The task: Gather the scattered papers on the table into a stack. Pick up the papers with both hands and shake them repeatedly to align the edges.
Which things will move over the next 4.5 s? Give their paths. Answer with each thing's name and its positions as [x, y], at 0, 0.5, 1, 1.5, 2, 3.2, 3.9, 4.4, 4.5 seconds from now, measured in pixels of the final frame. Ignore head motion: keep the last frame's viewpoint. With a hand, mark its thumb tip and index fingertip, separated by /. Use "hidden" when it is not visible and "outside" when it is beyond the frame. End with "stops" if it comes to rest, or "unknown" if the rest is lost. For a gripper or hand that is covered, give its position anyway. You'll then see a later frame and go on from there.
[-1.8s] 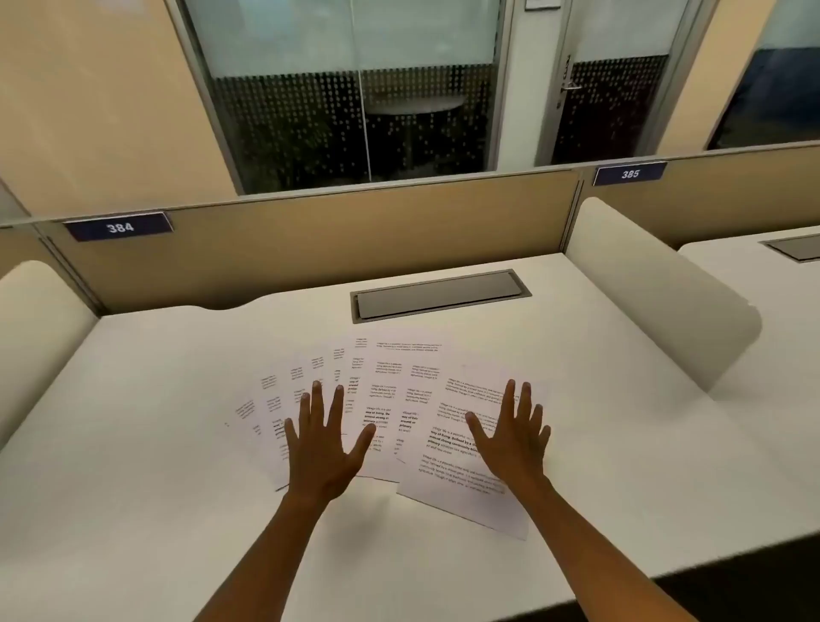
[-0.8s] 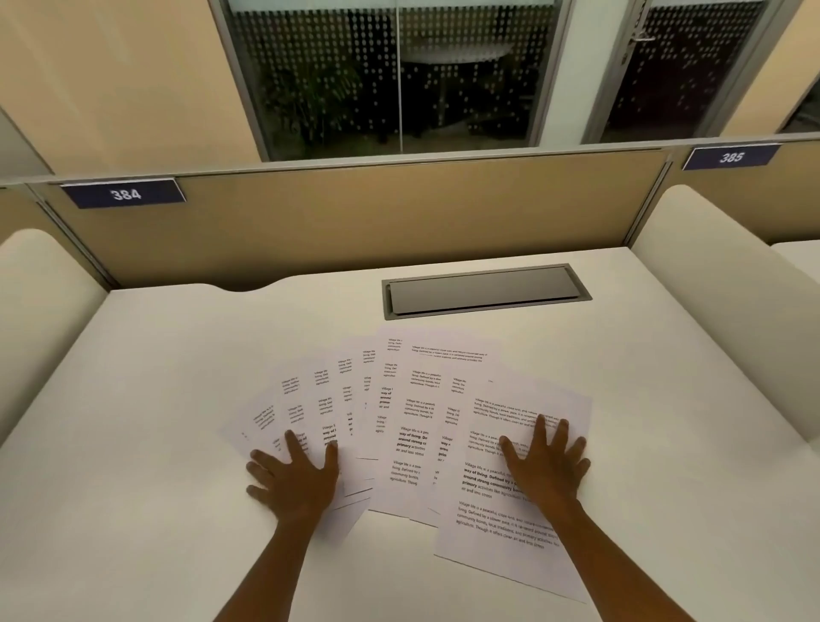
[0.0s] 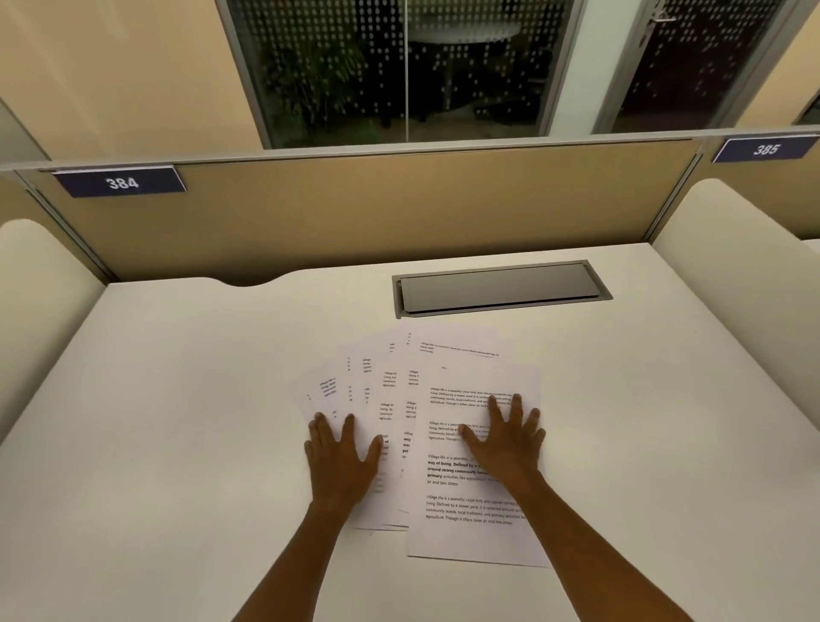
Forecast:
left hand: [378, 438]/[347, 415] [376, 421]/[347, 393] [390, 419]/[356, 394] [401, 407]/[365, 373] [369, 421]/[339, 400] [390, 396]/[356, 390] [390, 392]/[356, 391] [398, 393]/[370, 393] [397, 392]/[373, 392]
right hand: [461, 424]/[494, 397] [462, 410]/[491, 380] [460, 414]/[498, 384] [428, 414]/[466, 377] [464, 410]/[500, 387] [443, 394]/[480, 390] [439, 385]/[468, 399] [421, 384]/[427, 393] [420, 386]/[421, 391]

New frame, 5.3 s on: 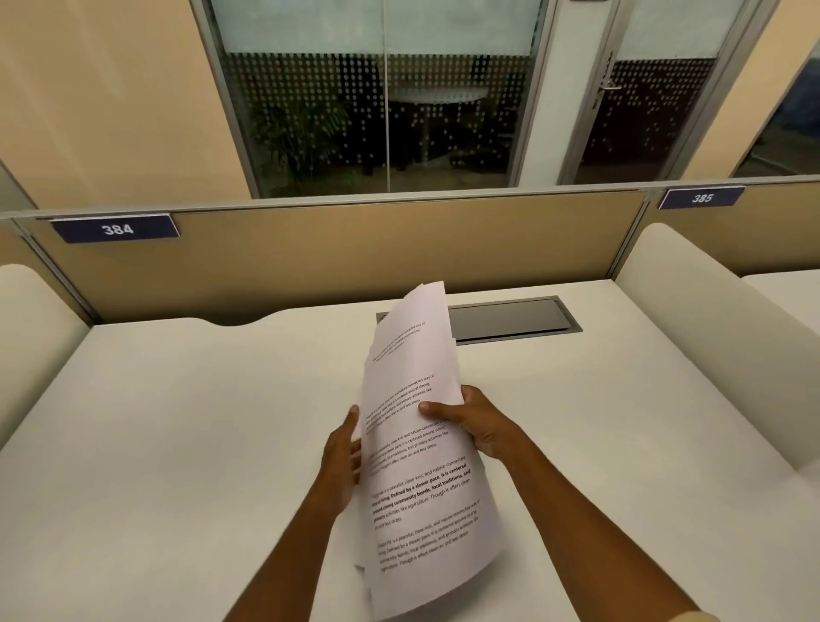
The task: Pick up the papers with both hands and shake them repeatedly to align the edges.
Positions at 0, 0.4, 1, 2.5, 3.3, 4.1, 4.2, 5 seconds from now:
stack of printed white papers: [420, 449] [436, 447] [430, 393] [444, 387] [444, 390] [451, 397] [452, 397] [453, 390]
left hand: [362, 406]/[371, 425] [372, 413]/[367, 407] [392, 408]/[381, 388] [408, 377]/[392, 365] [386, 333]/[381, 346] [370, 336]/[381, 349] [371, 332]/[381, 350] [381, 321]/[379, 339]
right hand: [420, 411]/[422, 399] [447, 401]/[453, 388] [472, 385]/[475, 364] [480, 373]/[487, 366] [489, 356]/[503, 331] [522, 323]/[507, 340] [523, 320]/[508, 337] [516, 315]/[505, 336]

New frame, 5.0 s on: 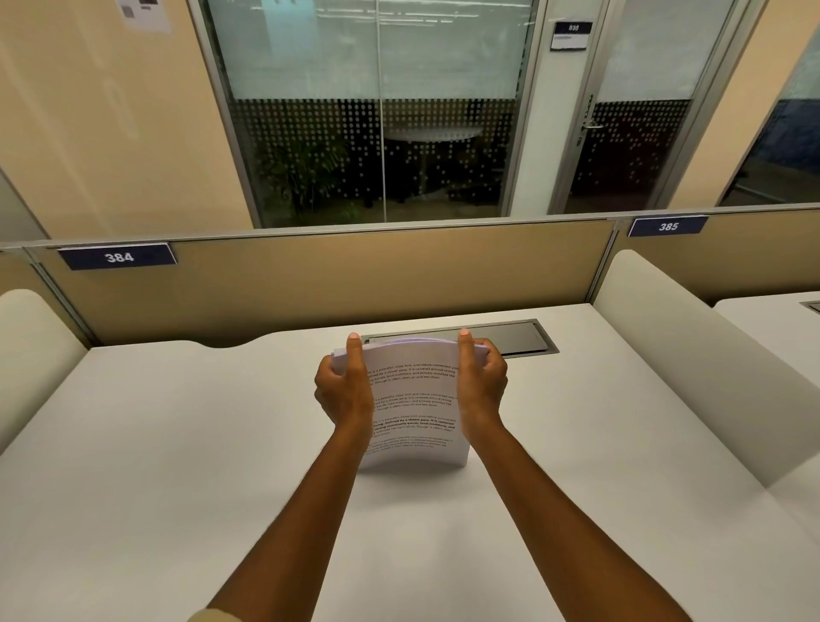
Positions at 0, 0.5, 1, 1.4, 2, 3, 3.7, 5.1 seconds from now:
stack of printed white papers: [414, 401] [412, 400] [414, 399] [414, 398] [413, 398] [410, 401] [406, 390] [403, 369]
left hand: [347, 337]/[348, 355] [351, 346]/[377, 369] [348, 337]/[360, 363] [355, 336]/[361, 356] [351, 335]/[364, 362] [376, 408]/[372, 396] [369, 398]/[363, 387] [351, 376]/[355, 368]
right hand: [471, 331]/[462, 351] [465, 332]/[461, 352] [474, 330]/[460, 352] [467, 329]/[464, 349] [467, 329]/[460, 350] [439, 408]/[459, 384] [435, 398]/[453, 374] [451, 366]/[465, 345]

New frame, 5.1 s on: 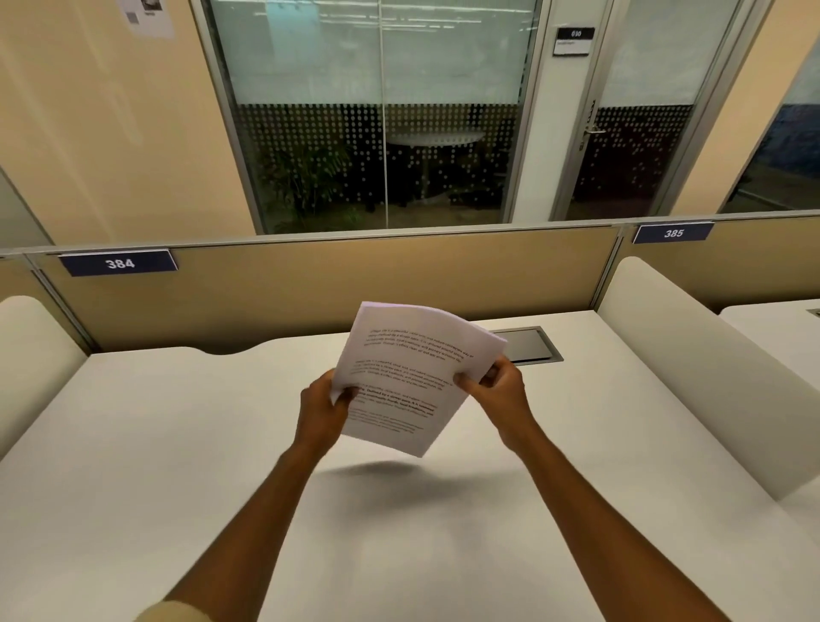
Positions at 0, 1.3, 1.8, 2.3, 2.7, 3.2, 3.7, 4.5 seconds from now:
stack of printed white papers: [406, 380] [418, 427] [410, 412] [404, 441] [402, 424] [406, 415] [410, 372] [425, 397]
left hand: [353, 387]/[357, 379] [338, 398]/[324, 392] [342, 410]/[339, 399] [341, 456]/[335, 440] [337, 442]/[332, 427] [340, 434]/[338, 415] [334, 348]/[344, 338] [372, 360]/[351, 355]
right hand: [455, 378]/[469, 356] [478, 401]/[476, 390] [473, 404]/[475, 392] [463, 445]/[467, 427] [463, 430]/[468, 412] [464, 427]/[470, 408] [484, 380]/[500, 368] [466, 375]/[467, 367]

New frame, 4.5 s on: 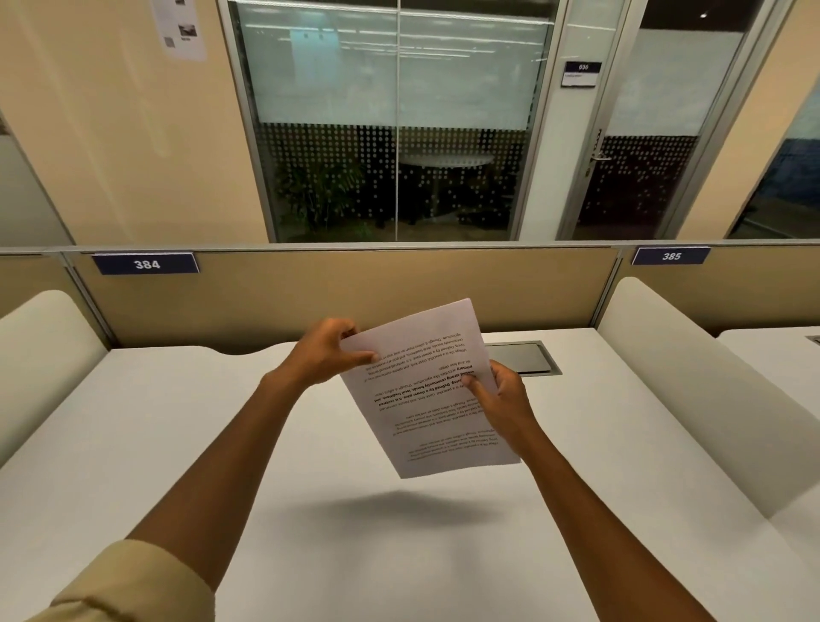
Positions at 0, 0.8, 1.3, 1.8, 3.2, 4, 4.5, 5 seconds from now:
stack of printed white papers: [427, 395] [405, 412] [404, 425] [405, 421] [422, 413] [401, 414] [401, 430] [401, 434]
left hand: [379, 357]/[360, 352] [357, 404]/[358, 392] [363, 428]/[358, 412] [366, 432]/[361, 413] [350, 391]/[329, 391] [337, 418]/[338, 409] [339, 437]/[337, 423] [338, 437]/[339, 424]
right hand: [465, 376]/[466, 370] [446, 404]/[446, 393] [439, 422]/[446, 407] [439, 426]/[448, 411] [479, 387]/[482, 383] [460, 415]/[465, 404] [456, 426]/[463, 416] [458, 430]/[465, 417]

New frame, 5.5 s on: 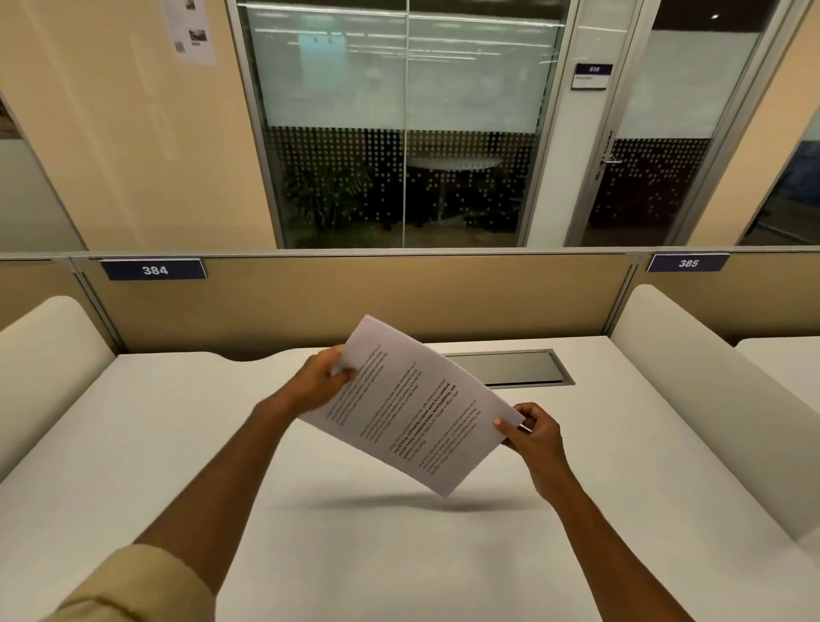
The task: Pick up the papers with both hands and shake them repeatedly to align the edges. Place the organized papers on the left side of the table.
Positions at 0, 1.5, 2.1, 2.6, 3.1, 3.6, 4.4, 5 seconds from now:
stack of printed white papers: [404, 408] [443, 412] [415, 440] [374, 462] [290, 462] [184, 443] [123, 410] [131, 399]
left hand: [353, 370]/[360, 366] [389, 433]/[391, 435] [355, 457]/[361, 461] [321, 489]/[314, 497] [234, 490]/[225, 495] [124, 455]/[122, 458] [64, 426]/[55, 433] [60, 415]/[66, 412]
right hand: [495, 424]/[506, 418] [486, 415]/[484, 409] [464, 451]/[456, 442] [428, 465]/[429, 456] [344, 466]/[347, 456] [231, 449]/[235, 442] [160, 414]/[178, 404] [162, 400]/[176, 394]

